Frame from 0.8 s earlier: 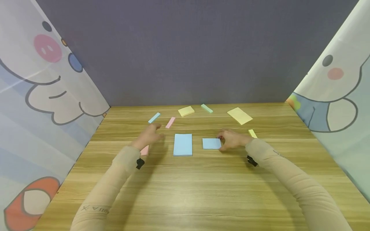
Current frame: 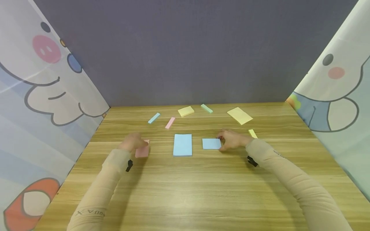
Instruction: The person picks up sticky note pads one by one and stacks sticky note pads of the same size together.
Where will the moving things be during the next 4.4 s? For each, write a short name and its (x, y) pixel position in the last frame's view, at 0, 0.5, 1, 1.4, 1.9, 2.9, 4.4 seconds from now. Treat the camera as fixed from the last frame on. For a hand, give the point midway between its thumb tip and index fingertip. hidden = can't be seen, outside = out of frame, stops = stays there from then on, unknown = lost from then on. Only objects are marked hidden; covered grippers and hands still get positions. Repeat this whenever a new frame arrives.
pink sticky note pad: (143, 149) (142, 149) (143, 148) (144, 147) (146, 145) (148, 144) (157, 139)
left hand: (140, 143) (142, 153) (142, 156) (141, 155) (141, 155) (142, 155) (152, 145)

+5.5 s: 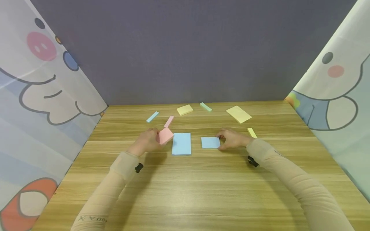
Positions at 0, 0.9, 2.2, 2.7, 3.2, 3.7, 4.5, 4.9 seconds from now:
pink sticky note pad: (164, 136) (176, 135) (190, 134) (196, 135) (203, 136) (208, 138) (211, 139) (212, 140)
left hand: (159, 141) (170, 140) (184, 139) (191, 139) (200, 139) (203, 142) (206, 142) (207, 144)

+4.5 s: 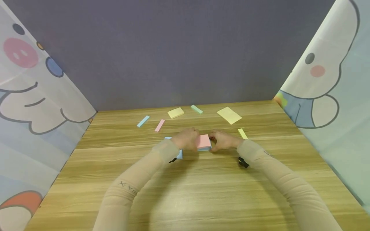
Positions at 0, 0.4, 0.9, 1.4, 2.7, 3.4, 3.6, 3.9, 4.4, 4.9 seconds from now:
left hand: (197, 145) (198, 146) (199, 147) (199, 148) (199, 148) (199, 149) (198, 149) (199, 149) (200, 145) (189, 124)

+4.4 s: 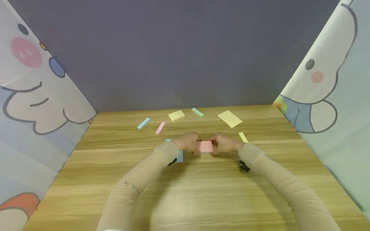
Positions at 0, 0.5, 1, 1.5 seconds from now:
left hand: (200, 147) (190, 126) (175, 117) (171, 116)

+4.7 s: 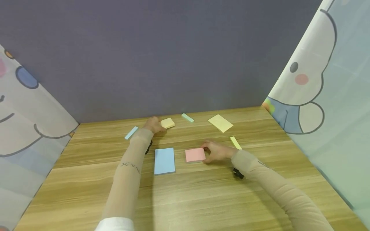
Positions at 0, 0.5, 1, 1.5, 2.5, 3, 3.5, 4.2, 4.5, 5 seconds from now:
small yellow sticky note pad: (166, 123) (168, 122) (169, 122) (171, 121) (172, 125) (176, 131) (183, 137) (191, 147) (194, 150) (197, 151)
left hand: (161, 128) (163, 125) (164, 124) (167, 124) (168, 128) (171, 134) (178, 139) (187, 151) (190, 153) (193, 154)

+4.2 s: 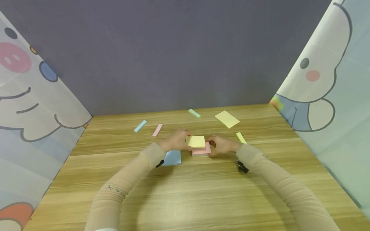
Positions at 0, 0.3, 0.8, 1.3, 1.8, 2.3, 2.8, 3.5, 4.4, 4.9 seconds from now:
small yellow sticky note pad: (196, 141) (199, 144) (202, 146) stops
left hand: (193, 144) (195, 147) (198, 148) (199, 149) (199, 150) (199, 150) (198, 150) (196, 152) stops

